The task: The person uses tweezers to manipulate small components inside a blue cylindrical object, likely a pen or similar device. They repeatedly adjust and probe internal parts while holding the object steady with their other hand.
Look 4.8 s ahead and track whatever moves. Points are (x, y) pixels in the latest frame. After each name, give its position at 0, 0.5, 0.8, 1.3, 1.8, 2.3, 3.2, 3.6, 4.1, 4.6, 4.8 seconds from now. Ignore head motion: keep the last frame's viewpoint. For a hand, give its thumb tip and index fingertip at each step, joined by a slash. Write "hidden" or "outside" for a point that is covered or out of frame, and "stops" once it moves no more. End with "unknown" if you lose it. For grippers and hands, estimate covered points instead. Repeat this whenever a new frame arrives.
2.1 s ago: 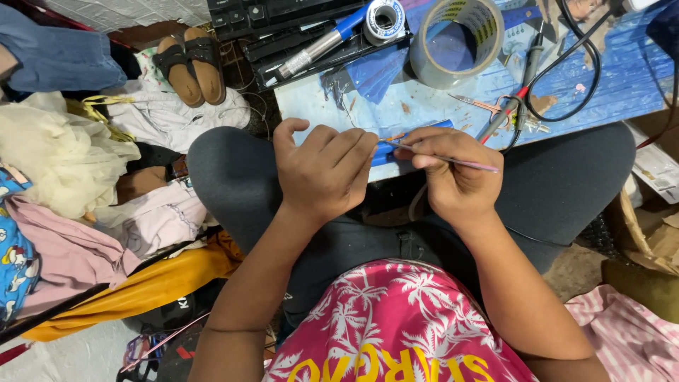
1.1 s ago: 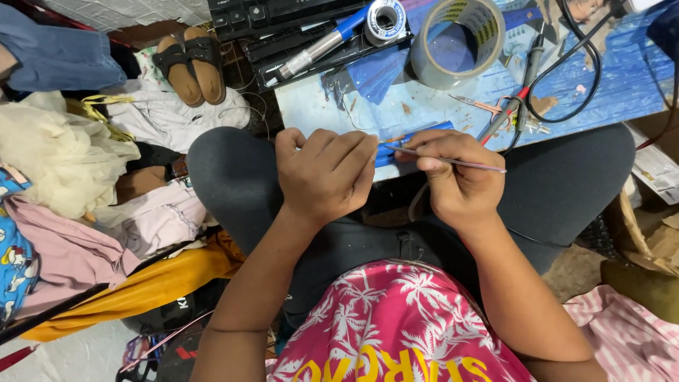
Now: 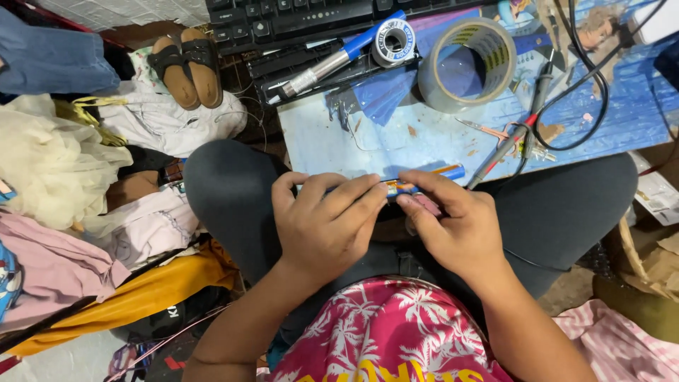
blue cylindrical battery pack: (390, 189) (390, 185) (390, 185) (390, 186) (384, 170) (383, 169) (379, 175) (379, 176) (366, 176) stops
pink tweezers: (426, 203) (428, 199) (428, 198) (429, 200) (444, 176) (511, 173) (413, 164) (419, 162) stops
left hand: (375, 191)/(389, 185) (386, 194)/(385, 182) (387, 195)/(382, 185) (388, 194)/(381, 184) (380, 176)/(376, 153) (377, 171)/(376, 152) (369, 165)/(378, 148) (373, 190)/(378, 146) (338, 174)/(347, 159) (334, 168)/(343, 156) (336, 169)/(346, 159)
right hand: (403, 197)/(398, 176) (405, 197)/(399, 181) (402, 196)/(401, 179) (404, 199)/(403, 178) (415, 180)/(406, 151) (524, 169)/(470, 149) (405, 184)/(401, 149) (410, 176)/(401, 148) stops

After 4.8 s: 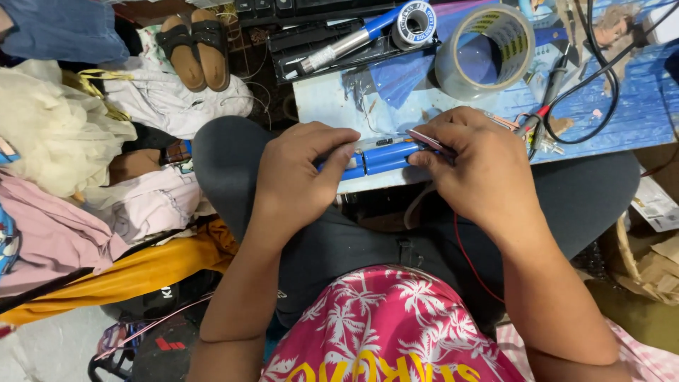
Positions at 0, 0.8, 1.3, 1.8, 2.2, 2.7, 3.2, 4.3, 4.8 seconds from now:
blue cylindrical battery pack: (378, 158) (392, 155) (392, 157) (391, 149) (388, 147) (393, 147) (398, 146) (408, 149) (408, 150)
pink tweezers: (431, 142) (430, 142) (436, 140) (434, 135) (435, 135) (473, 116) (507, 141) (460, 168) (448, 150)
left hand: (349, 146)/(359, 138) (380, 141)/(386, 145) (384, 144)/(390, 145) (380, 136)/(385, 138) (381, 137)/(374, 145) (385, 134)/(384, 139) (389, 139)/(389, 134) (398, 154)/(398, 149) (400, 155)/(401, 146)
right hand: (421, 159)/(415, 130) (421, 160)/(408, 133) (424, 156)/(417, 138) (420, 149)/(415, 133) (411, 144)/(417, 134) (449, 112)/(443, 118) (495, 145)/(495, 130) (465, 187)/(493, 185) (454, 154)/(450, 140)

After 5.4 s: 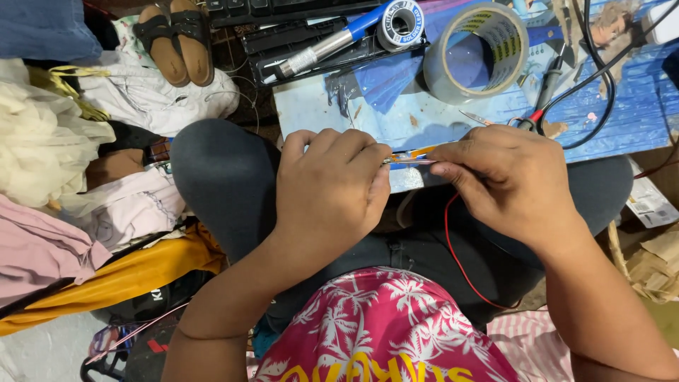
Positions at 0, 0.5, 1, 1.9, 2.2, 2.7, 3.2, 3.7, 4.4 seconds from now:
blue cylindrical battery pack: (394, 159) (394, 160) (394, 162) (392, 161) (391, 162) (392, 162) (390, 162) (386, 156) (379, 154)
pink tweezers: (430, 161) (429, 160) (428, 153) (423, 160) (423, 161) (423, 160) (441, 168) (429, 184) (408, 165)
left hand: (383, 165)/(388, 154) (384, 163)/(388, 156) (384, 164)/(388, 159) (386, 166)/(388, 155) (385, 168)/(386, 157) (384, 168)/(387, 155) (382, 167)/(386, 153) (372, 155)/(381, 142) (362, 140)/(383, 123)
right hand: (434, 163)/(430, 159) (444, 155)/(430, 153) (441, 137)/(427, 147) (427, 160)/(421, 152) (429, 158)/(420, 151) (433, 155)/(421, 156) (438, 173)/(443, 146) (433, 165)/(421, 147) (405, 156)/(397, 142)

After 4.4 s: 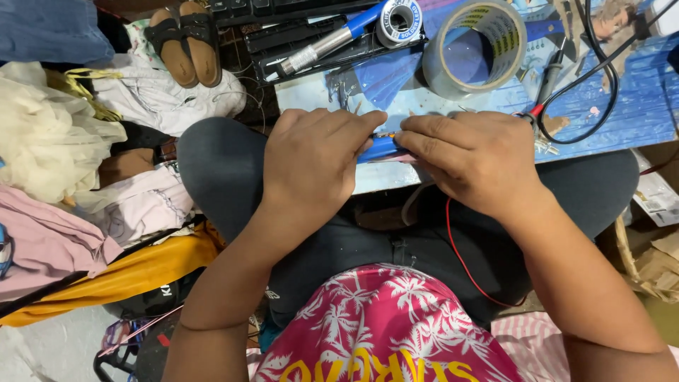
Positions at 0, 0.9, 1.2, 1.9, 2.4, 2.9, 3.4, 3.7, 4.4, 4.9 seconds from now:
pink tweezers: (407, 158) (439, 141) (429, 143) (413, 133) (409, 133) (409, 135) (437, 162) (417, 172) (419, 166) (470, 205)
left hand: (362, 135)/(383, 117) (370, 147)/(375, 133) (371, 145)/(373, 130) (371, 144)/(373, 136) (372, 143)/(374, 137) (371, 144)/(376, 138) (371, 146)/(374, 137) stops
right hand: (404, 150)/(397, 136) (451, 143)/(438, 127) (431, 140)/(425, 128) (412, 127)/(413, 121) (410, 126)/(415, 127) (415, 126)/(415, 131) (460, 151)/(427, 125) (436, 149)/(405, 138) (436, 153)/(404, 143) (475, 294)/(462, 172)

